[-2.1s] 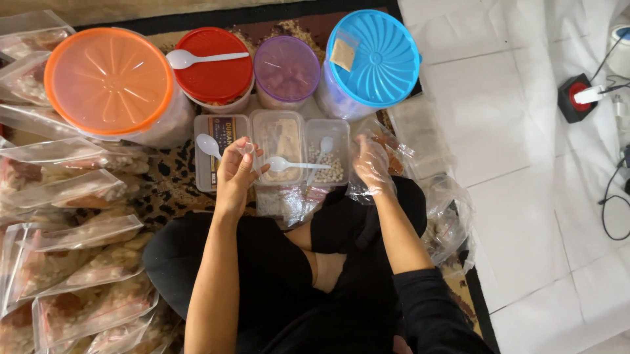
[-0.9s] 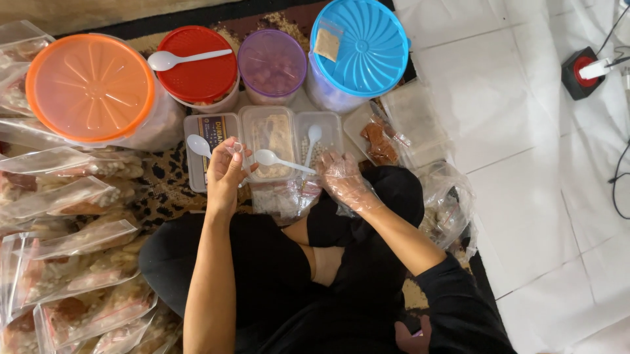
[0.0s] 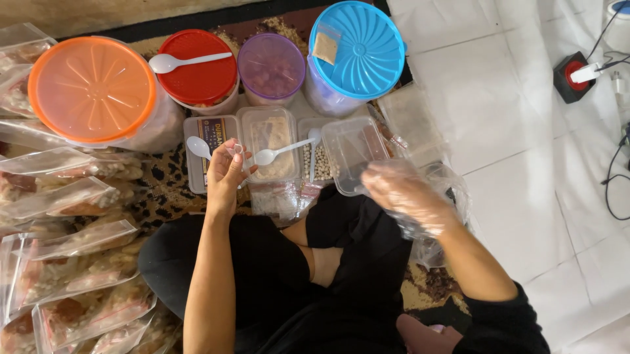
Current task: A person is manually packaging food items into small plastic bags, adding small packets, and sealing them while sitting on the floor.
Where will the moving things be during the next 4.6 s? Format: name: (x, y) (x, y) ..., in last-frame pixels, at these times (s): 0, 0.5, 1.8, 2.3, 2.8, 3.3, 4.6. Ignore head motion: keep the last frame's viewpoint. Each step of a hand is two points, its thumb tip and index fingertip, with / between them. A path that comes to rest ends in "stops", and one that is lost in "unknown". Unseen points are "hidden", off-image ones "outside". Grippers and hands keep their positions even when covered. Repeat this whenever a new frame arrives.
small clear zip bag: (237, 152) (238, 153) (253, 159) (254, 160) (257, 163) stops
clear rectangular lid: (356, 155) (373, 55) (368, 56) stops
white plastic spoon: (313, 150) (313, 150) (326, 154) (330, 149) (330, 152) (347, 144) (307, 154)
left hand: (238, 154)/(234, 141) (239, 154)/(236, 141) (257, 163)/(252, 147) (266, 169)/(256, 149) (267, 171)/(257, 151) stops
right hand: (373, 187)/(376, 186) (371, 99)/(380, 95) (330, 140)/(326, 147) (338, 135)/(332, 141) (337, 139)/(330, 144) (361, 131)/(350, 137) (320, 150)/(312, 148)

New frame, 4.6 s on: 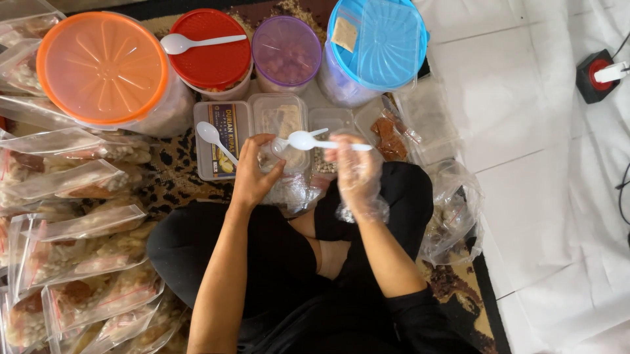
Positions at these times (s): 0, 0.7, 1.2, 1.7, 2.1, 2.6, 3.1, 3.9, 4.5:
white plastic spoon: (325, 145) (340, 139) (346, 142) (349, 144) (310, 146) (339, 137) (334, 159) (340, 142) (350, 143)
left hand: (284, 163)/(273, 139) (279, 157)/(266, 137) (279, 159)/(265, 136) (286, 164)/(277, 140) (286, 165)/(278, 140) (271, 150)/(259, 132) (279, 156)/(268, 135) (279, 157)/(267, 137) (286, 165)/(278, 144)
right hand: (340, 141)/(330, 138) (345, 131)/(340, 133) (357, 130)/(349, 136) (369, 131)/(358, 134) (322, 141)/(317, 138) (356, 136)/(348, 132) (331, 175)/(328, 170) (350, 130)/(342, 136) (374, 132)/(359, 134)

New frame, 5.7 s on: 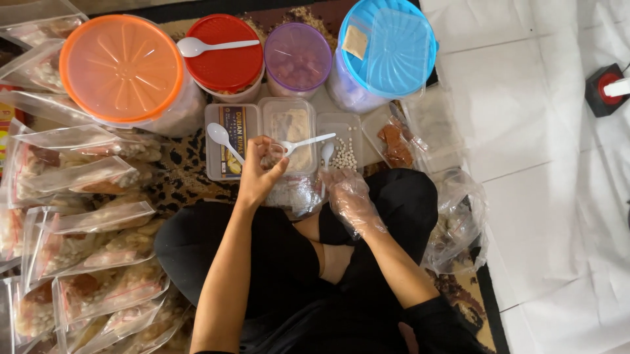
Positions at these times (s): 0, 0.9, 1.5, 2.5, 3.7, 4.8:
small clear zip bag: (273, 155) (288, 157) (292, 155) (272, 148) (275, 151) (277, 157)
white plastic spoon: (326, 163) (328, 138) (328, 138) (328, 138) (346, 147) (311, 146)
left hand: (288, 160)/(272, 142) (300, 170)/(294, 160) (298, 166)/(295, 147) (277, 155)/(270, 135) (286, 160)/(277, 139) (297, 166)/(279, 141)
right hand: (331, 182)/(322, 170) (305, 153)/(305, 153) (305, 154)/(304, 156) (336, 171)/(328, 162) (358, 135)/(350, 139) (335, 144)/(321, 138)

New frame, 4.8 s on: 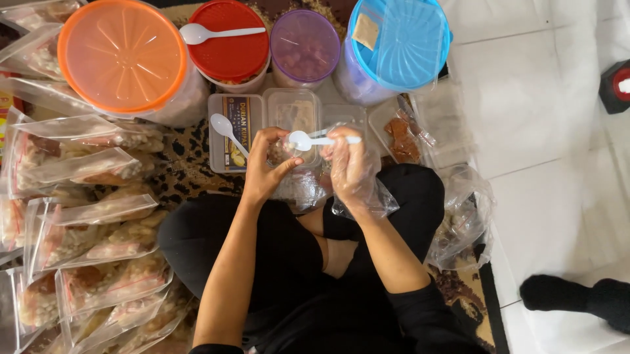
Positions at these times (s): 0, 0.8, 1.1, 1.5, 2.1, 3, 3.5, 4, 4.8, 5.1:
small clear zip bag: (282, 150) (282, 149) (283, 150) (283, 149) (283, 149) (283, 148) (289, 154) (319, 203) (325, 220) (320, 226)
clear rectangular lid: (411, 42) (411, 42) (411, 42) (411, 42) (420, 52) (343, 138) stops
white plastic spoon: (321, 142) (349, 150) (331, 151) (340, 140) stops
left hand: (303, 160)/(286, 133) (303, 157)/(285, 133) (304, 157)/(287, 133) (303, 157)/(288, 134) (303, 156)/(287, 132) (304, 157)/(288, 133) (309, 164)/(292, 138) (301, 203)/(301, 178) (326, 223)/(323, 220) (329, 228)/(324, 223)
right hand: (345, 139)/(330, 133) (350, 170)/(347, 165) (330, 173)/(330, 166) (357, 155)/(356, 155) (407, 103)/(417, 112) (340, 168)/(341, 172) (330, 187)/(327, 173) (329, 183)/(326, 185) (333, 218)/(337, 224) (331, 225)/(334, 230)

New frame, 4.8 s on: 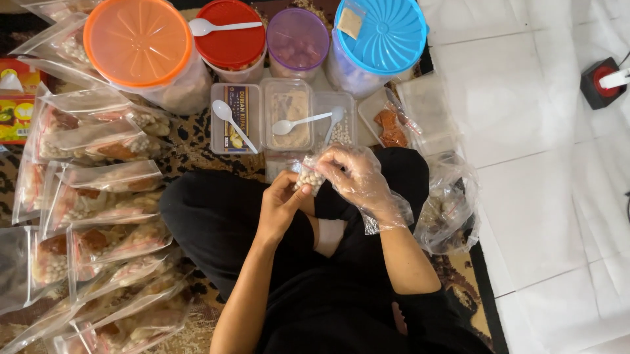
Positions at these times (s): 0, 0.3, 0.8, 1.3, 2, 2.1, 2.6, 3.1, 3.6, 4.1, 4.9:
small clear zip bag: (309, 176) (304, 180) (303, 184) (304, 195) (305, 198) (305, 198) (305, 201) (303, 200) (306, 201) (301, 201) (306, 184)
left hand: (312, 185)/(310, 184) (315, 189)/(311, 185) (297, 177)/(303, 178) (306, 183)/(306, 185) (302, 184)/(303, 184) (303, 185)/(304, 184) (303, 189)/(303, 189) (295, 186)/(296, 188) (308, 192)/(306, 192) (292, 188)/(308, 193) (313, 190)/(300, 173)
right hand: (313, 164)/(317, 171) (311, 171)/(314, 176) (305, 184)/(314, 151) (306, 183)/(309, 180) (304, 191)/(310, 188) (306, 189)/(311, 188) (305, 194)/(310, 192) (310, 190)/(315, 190) (310, 191)/(314, 191) (313, 189)/(317, 187) (315, 185)/(315, 176)

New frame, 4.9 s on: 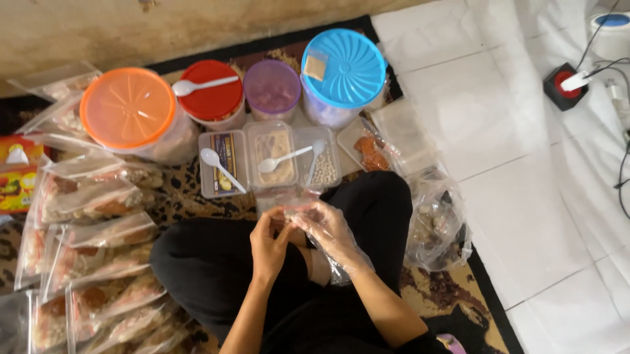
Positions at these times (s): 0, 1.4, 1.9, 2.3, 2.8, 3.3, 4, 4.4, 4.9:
small clear zip bag: (293, 217) (317, 68) stops
left hand: (296, 223)/(283, 208) (246, 173)/(253, 174) (243, 171)/(250, 174) (240, 170)/(246, 174) (239, 171)/(246, 176) stops
right hand: (294, 219)/(294, 210) (324, 49)/(325, 45) (411, 99)/(408, 92) (370, 97)/(369, 104) (375, 92)/(375, 102) (370, 101)/(374, 107) (370, 100)/(375, 103) (368, 96)/(368, 106) (370, 92)/(368, 93)

